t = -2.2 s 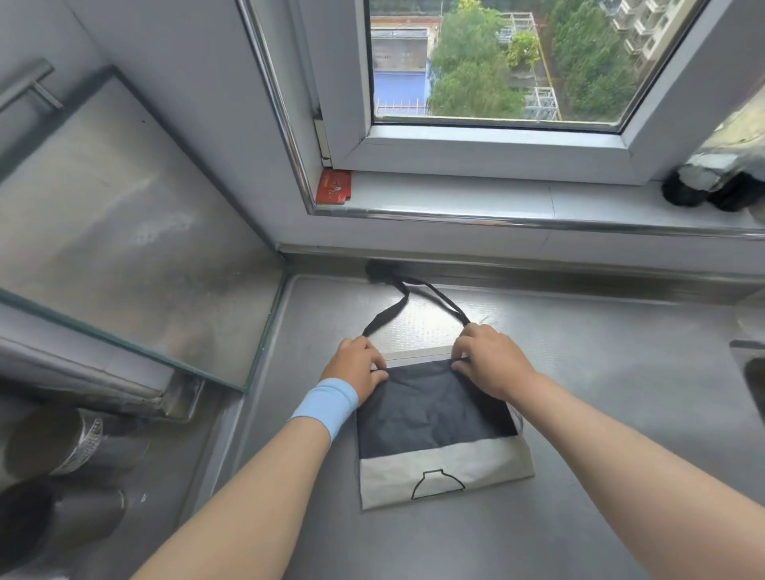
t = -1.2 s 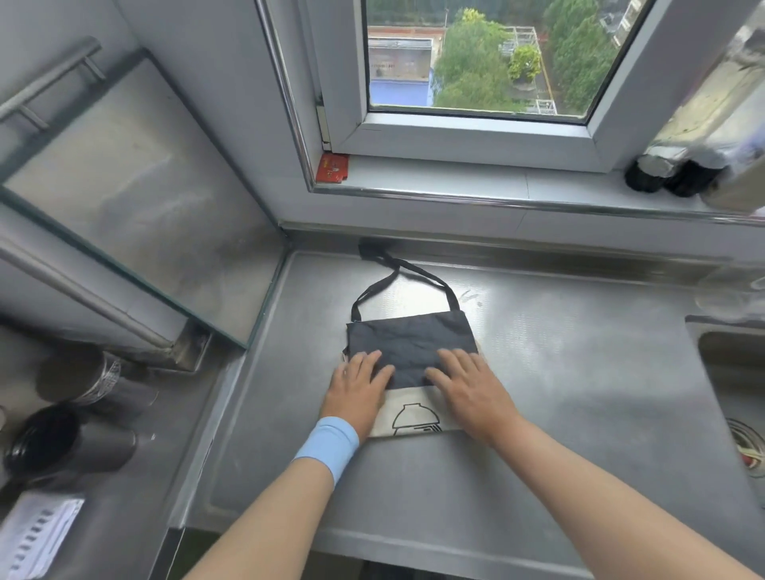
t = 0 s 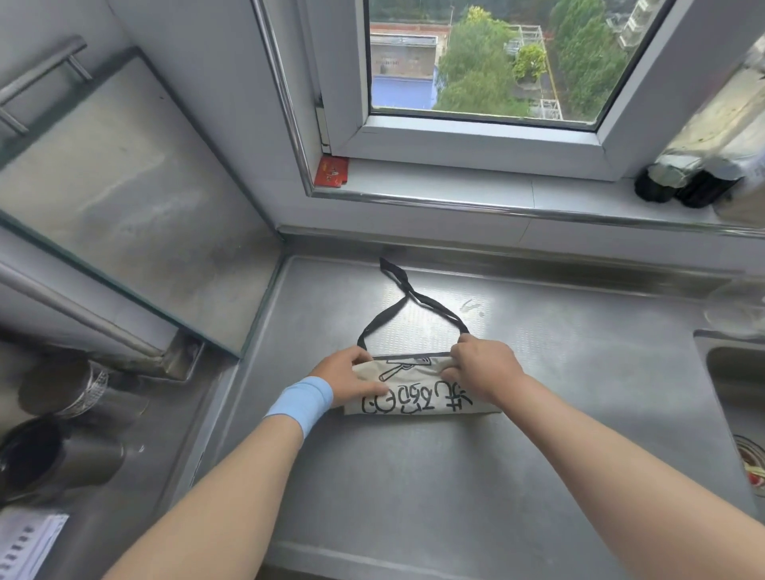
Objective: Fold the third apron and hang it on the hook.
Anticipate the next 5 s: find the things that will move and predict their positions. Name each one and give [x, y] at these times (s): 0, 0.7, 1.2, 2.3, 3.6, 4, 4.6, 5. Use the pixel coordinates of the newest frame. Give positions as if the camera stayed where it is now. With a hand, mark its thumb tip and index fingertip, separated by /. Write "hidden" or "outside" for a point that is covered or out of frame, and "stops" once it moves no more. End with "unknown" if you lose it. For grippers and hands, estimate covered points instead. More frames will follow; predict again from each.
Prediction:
cream and dark gray apron with black strap: [418, 386] [419, 397] [427, 395] [419, 385] [413, 381] [409, 375] [419, 368] [415, 365]
left hand: [386, 386]/[371, 367] [368, 383]/[354, 387] [411, 402]/[411, 383] [400, 410]/[391, 406] [381, 383]/[377, 379] [376, 364]/[380, 364] [412, 384]/[425, 354] [399, 365]/[410, 359]
right hand: [442, 366]/[458, 364] [443, 362]/[461, 363] [441, 382]/[435, 364] [442, 396]/[449, 390] [454, 375]/[440, 370] [460, 361]/[444, 364] [434, 380]/[430, 366] [445, 362]/[431, 353]

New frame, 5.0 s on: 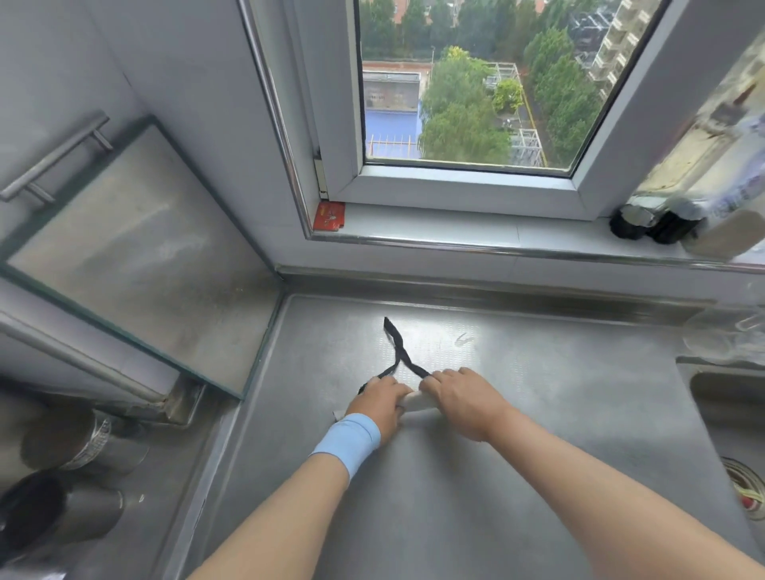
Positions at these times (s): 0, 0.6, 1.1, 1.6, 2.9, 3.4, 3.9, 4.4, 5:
cream and dark gray apron with black strap: [415, 401] [386, 372] [395, 383] [384, 362] [318, 265] [318, 283] [317, 292] [345, 389] [386, 409]
left hand: [399, 402]/[409, 395] [383, 402]/[377, 398] [431, 393]/[424, 376] [443, 411]/[435, 361] [338, 245]/[351, 264] [349, 305]/[352, 292] [335, 342]/[363, 308] [360, 397]/[349, 370] [381, 438]/[392, 409]
right hand: [443, 397]/[430, 388] [427, 344]/[405, 327] [434, 340]/[415, 317] [398, 321]/[379, 320] [366, 320]/[361, 303] [384, 335]/[374, 314] [406, 322]/[413, 341] [378, 323]/[409, 318] [393, 376]/[402, 395]

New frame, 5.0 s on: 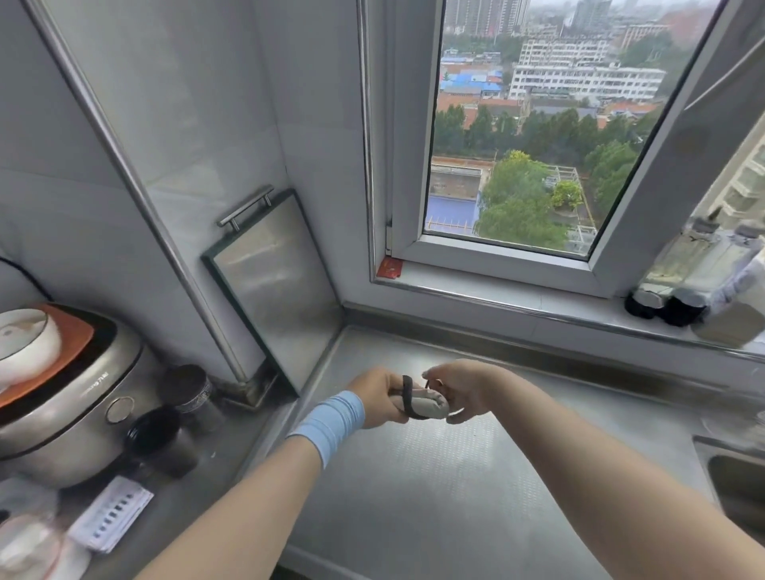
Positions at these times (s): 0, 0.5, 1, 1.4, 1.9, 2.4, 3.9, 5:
cream and dark gray apron with black strap: [415, 402] [401, 427] [393, 447] [387, 457] [392, 459] [390, 473] [358, 223] outside
left hand: [408, 420]/[419, 402] [389, 448]/[403, 430] [383, 453]/[389, 459] [379, 449]/[390, 450] [385, 453]/[390, 456] [381, 449]/[388, 451] [345, 175]/[346, 183] outside
right hand: [423, 381]/[428, 394] [420, 419]/[410, 424] [402, 436]/[392, 435] [397, 452]/[390, 453] [398, 453]/[398, 454] [389, 449]/[394, 450] [355, 172]/[362, 193] outside

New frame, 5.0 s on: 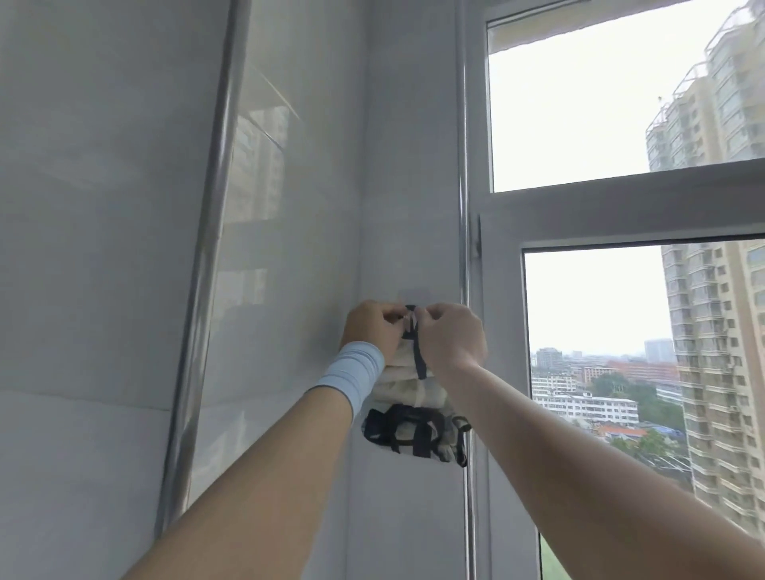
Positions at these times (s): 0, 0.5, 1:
cream and dark gray apron with black strap: [409, 356] [408, 367] [410, 384]
left hand: [403, 317]/[410, 313] [404, 331]/[402, 333] [401, 366]/[397, 351]
right hand: [425, 305]/[418, 320] [423, 328]/[421, 349] [430, 382]/[430, 370]

